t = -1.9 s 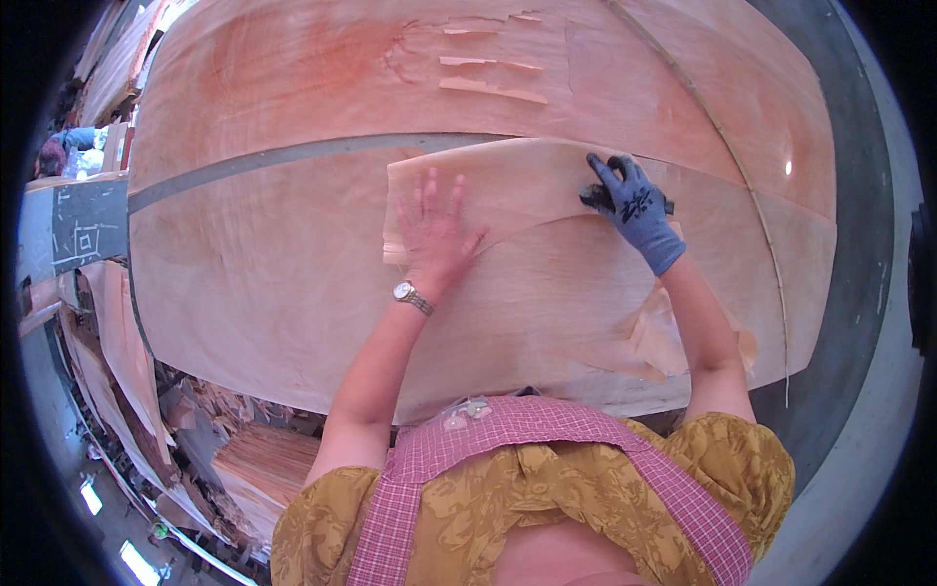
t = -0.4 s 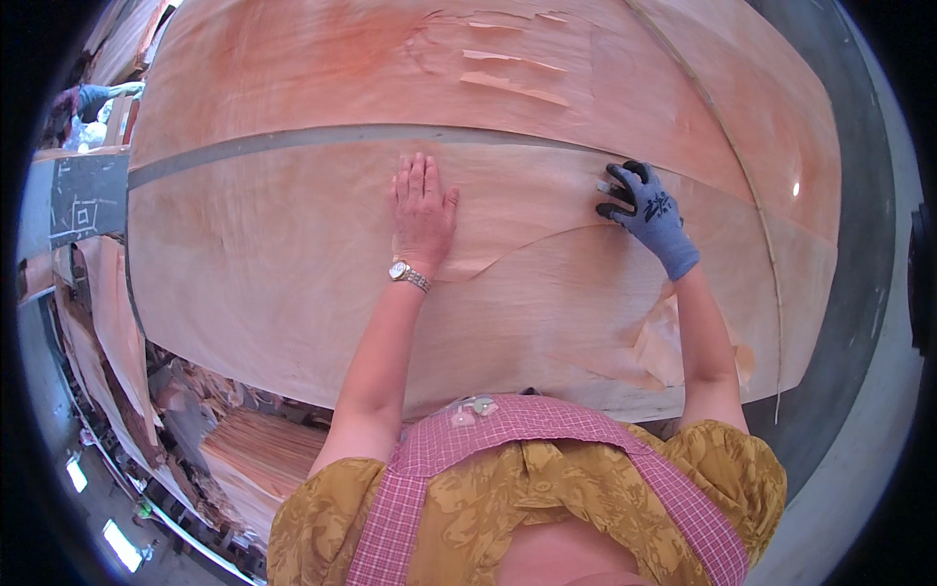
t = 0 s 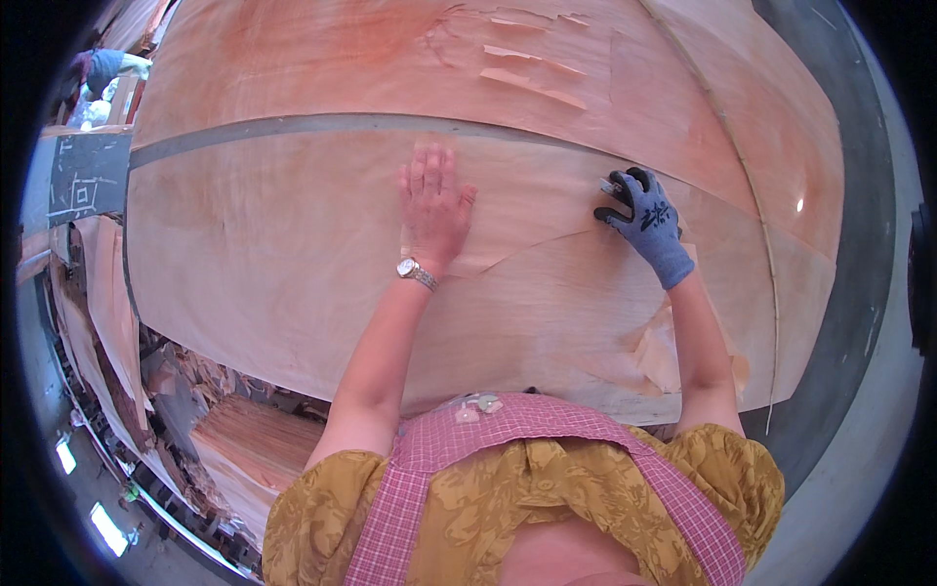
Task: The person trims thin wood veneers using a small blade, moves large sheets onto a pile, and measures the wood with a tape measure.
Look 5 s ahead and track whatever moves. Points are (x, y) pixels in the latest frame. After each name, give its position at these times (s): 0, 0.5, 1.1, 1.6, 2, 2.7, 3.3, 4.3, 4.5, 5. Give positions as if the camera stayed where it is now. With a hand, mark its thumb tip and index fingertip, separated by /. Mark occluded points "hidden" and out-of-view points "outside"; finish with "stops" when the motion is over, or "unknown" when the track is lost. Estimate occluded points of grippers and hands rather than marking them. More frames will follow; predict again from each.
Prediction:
small utility knife: (615, 190) (613, 191) (615, 182) (441, 153) (450, 168) (513, 214) (647, 179) (574, 375) (553, 410) (722, 387)
long thin veneer piece: (524, 193) (525, 187) (534, 198) (534, 198) (534, 198) (534, 198) (534, 198) (546, 349) (549, 377) (573, 337)
wide thin veneer scrap: (663, 349) (663, 349) (663, 349) (663, 349) (663, 349) (663, 349) (663, 349) (663, 349) (663, 349) (689, 388)
left hand: (471, 189)/(452, 152) (485, 201)/(461, 160) (481, 193)/(455, 156) (432, 167)/(426, 140) (431, 168)/(428, 140) (493, 180)/(483, 144) (510, 194)/(500, 152) (508, 159)/(496, 144) (489, 149)/(483, 131) (570, 223)/(567, 189)
right hand: (604, 213)/(617, 177) (603, 212)/(616, 176) (609, 195)/(620, 168) (455, 172)/(461, 157) (469, 187)/(471, 172) (530, 226)/(534, 215) (661, 176)/(659, 175) (590, 368)/(587, 360) (572, 404)/(564, 390) (712, 392)/(735, 379)

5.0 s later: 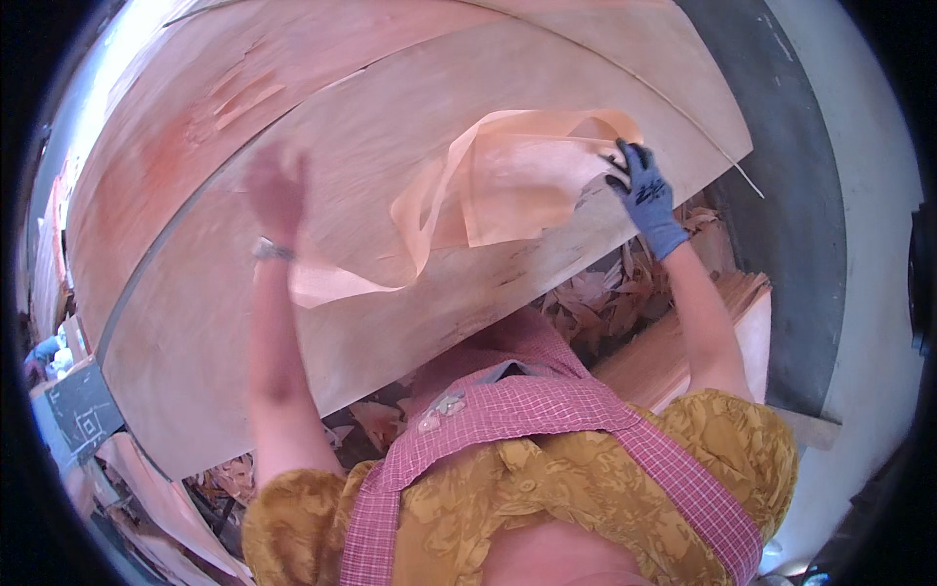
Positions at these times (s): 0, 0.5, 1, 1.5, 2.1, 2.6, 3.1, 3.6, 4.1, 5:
small utility knife: (616, 166) (638, 55) (617, 100) (623, 169) (485, 248) (591, 160) (479, 229) (613, 169) (652, 227) (551, 220)
long thin veneer piece: (410, 242) (495, 158) (611, 47) (567, 59) stops
wide thin veneer scrap: (534, 183) (548, 83) (550, 128) (537, 200) (548, 210) (548, 210) (548, 210) (548, 210) (566, 233) (515, 212)
left hand: (313, 165)/(292, 147) (474, 104)/(472, 96) (498, 202)/(498, 189) (484, 304)/(479, 294) (482, 262)/(467, 245) (506, 241)/(469, 244) (507, 237)/(462, 232) (501, 242)/(461, 233) (492, 251)/(440, 270) (500, 238)/(450, 240)
right hand: (612, 180)/(619, 147) (643, 56)/(638, 41) (636, 93)/(622, 81) (629, 184)/(618, 162) (516, 251)/(503, 243) (600, 155)/(594, 151) (496, 219)/(484, 221) (621, 170)/(618, 163) (654, 224)/(643, 220) (571, 223)/(562, 206)

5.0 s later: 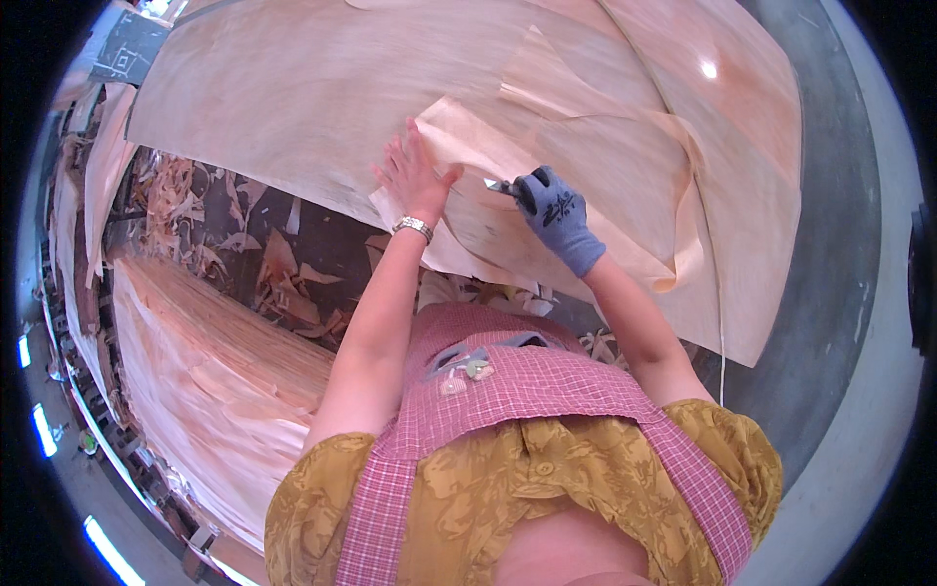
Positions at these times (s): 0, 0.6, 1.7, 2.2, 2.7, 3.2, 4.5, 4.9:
small utility knife: (501, 186) (507, 215) hidden (511, 170) (210, 59) (154, 95) hidden (141, 82)
long thin veneer piece: (666, 129) (666, 129) (668, 391) hidden hidden hidden hidden hidden
wide thin veneer scrap: (483, 158) (470, 204) (501, 308) hidden hidden hidden hidden hidden
left hand: (455, 168)/(413, 118) (429, 167)/(435, 134) (387, 273)/(393, 247) (228, 222)/(232, 210) (117, 130)/(122, 129) (96, 57)/(100, 55) (188, 21)/(191, 23) (184, 33)/(186, 36)
right hand: (514, 206)/(522, 188) (508, 236)/(503, 220) (666, 386)/(672, 389) (505, 175)/(514, 177) (204, 67)/(208, 66) (149, 100)/(156, 99) (126, 113)/(126, 122) (141, 80)/(141, 87)

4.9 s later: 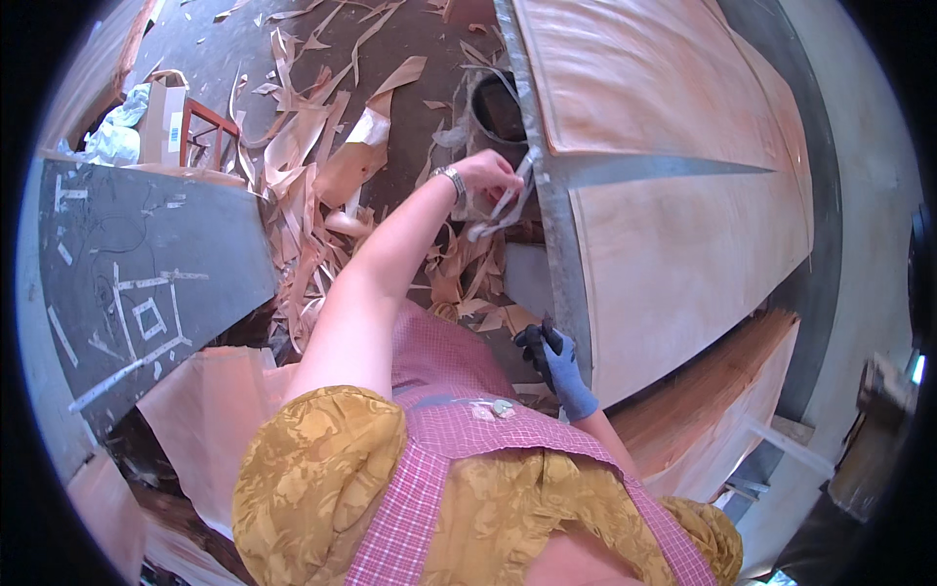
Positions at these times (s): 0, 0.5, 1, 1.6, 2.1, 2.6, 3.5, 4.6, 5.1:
white paper tape strip: (512, 198) (519, 110) (460, 95) (509, 113) (410, 19) outside (531, 451) (737, 415) (766, 349)
left hand: (522, 183)/(513, 187) (491, 72)/(485, 82) (468, 100)/(468, 107) (497, 103)/(490, 105) (489, 106)/(489, 102) unknown
right hand: (534, 330)/(521, 341) (451, 323)/(446, 319) (485, 111)/(494, 105) (484, 155)/(501, 141) (508, 147)/(514, 148) (512, 147)/(520, 153) (517, 468)/(519, 458) (752, 388)/(751, 378) (772, 329)/(772, 326)

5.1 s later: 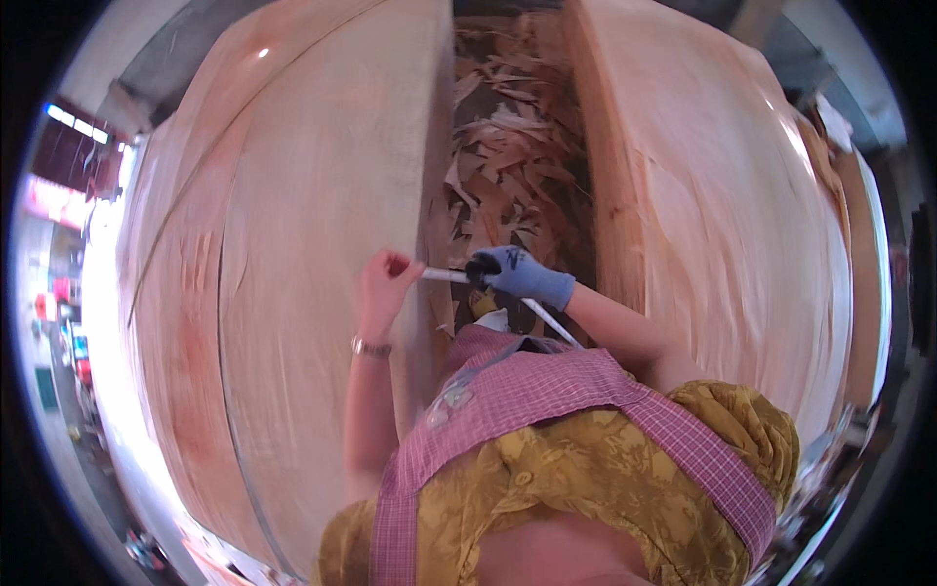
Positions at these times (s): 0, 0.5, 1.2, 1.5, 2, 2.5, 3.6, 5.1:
small utility knife: hidden (408, 126) (395, 82) (391, 66) (393, 102) (376, 92) (257, 162) (258, 237)
white paper tape strip: (520, 297) (385, 141) (393, 83) (419, 85) (414, 89) (408, 93) (290, 174) (271, 263)
left hand: (417, 265)/(407, 266) (355, 137)/(349, 139) (381, 146)/(366, 136) (384, 84)/(374, 70) (392, 103)/(376, 91) (378, 119)/(360, 106) (242, 210)/(229, 212) (247, 309)/(237, 298)
right hand: (476, 273)/(474, 265) (406, 136)/(409, 141) (395, 79)/(396, 84) (386, 75)/(390, 79) (395, 105)/(400, 99) (379, 94)/(381, 99) (244, 173)/(249, 178) (250, 251)/(256, 255)

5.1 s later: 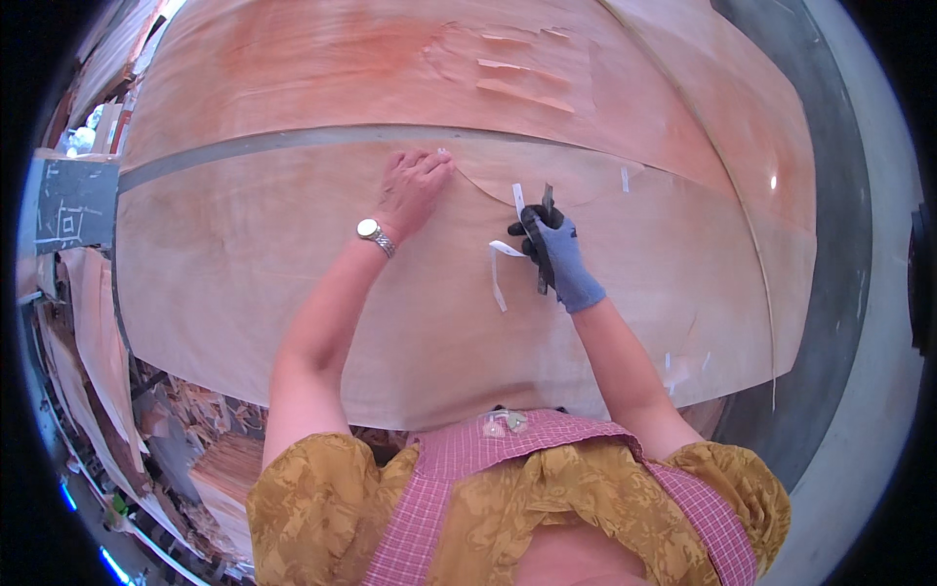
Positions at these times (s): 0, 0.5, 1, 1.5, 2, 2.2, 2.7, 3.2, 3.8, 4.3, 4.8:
small utility knife: (546, 227) (588, 188) (598, 245) (610, 284) (711, 162) (707, 163) (566, 220) (324, 400) (189, 414) hidden hidden
white paper tape strip: (505, 249) (570, 247) (581, 246) (562, 356) (462, 386) (458, 384) (268, 427) (167, 364) (136, 327) (93, 318) (73, 283)
long bamboo stick: (717, 154) (717, 154) (717, 154) (717, 154) (662, 85) (613, 57) (347, 219) (296, 208) (205, 260) (150, 380) (127, 325)
left hand: (439, 186)/(456, 165) (521, 221)/(534, 196) (564, 244)/(582, 212) (545, 194)/(541, 159) (512, 240)/(488, 206) (516, 240)/(490, 207) (361, 355)/(361, 342) (158, 279)/(143, 259) (148, 262)/(147, 255) (134, 377)/(140, 370) (98, 314)/(98, 303)
right hand: (527, 209)/(520, 216) (565, 195)/(574, 203) (585, 251)/(579, 253) (604, 295)/(609, 275) (719, 170)/(718, 158) (719, 174)/(718, 158) (579, 233)/(571, 210) (328, 412)/(319, 391) (187, 417)/(188, 406) (147, 383)/(148, 372) (123, 336)/(128, 335)

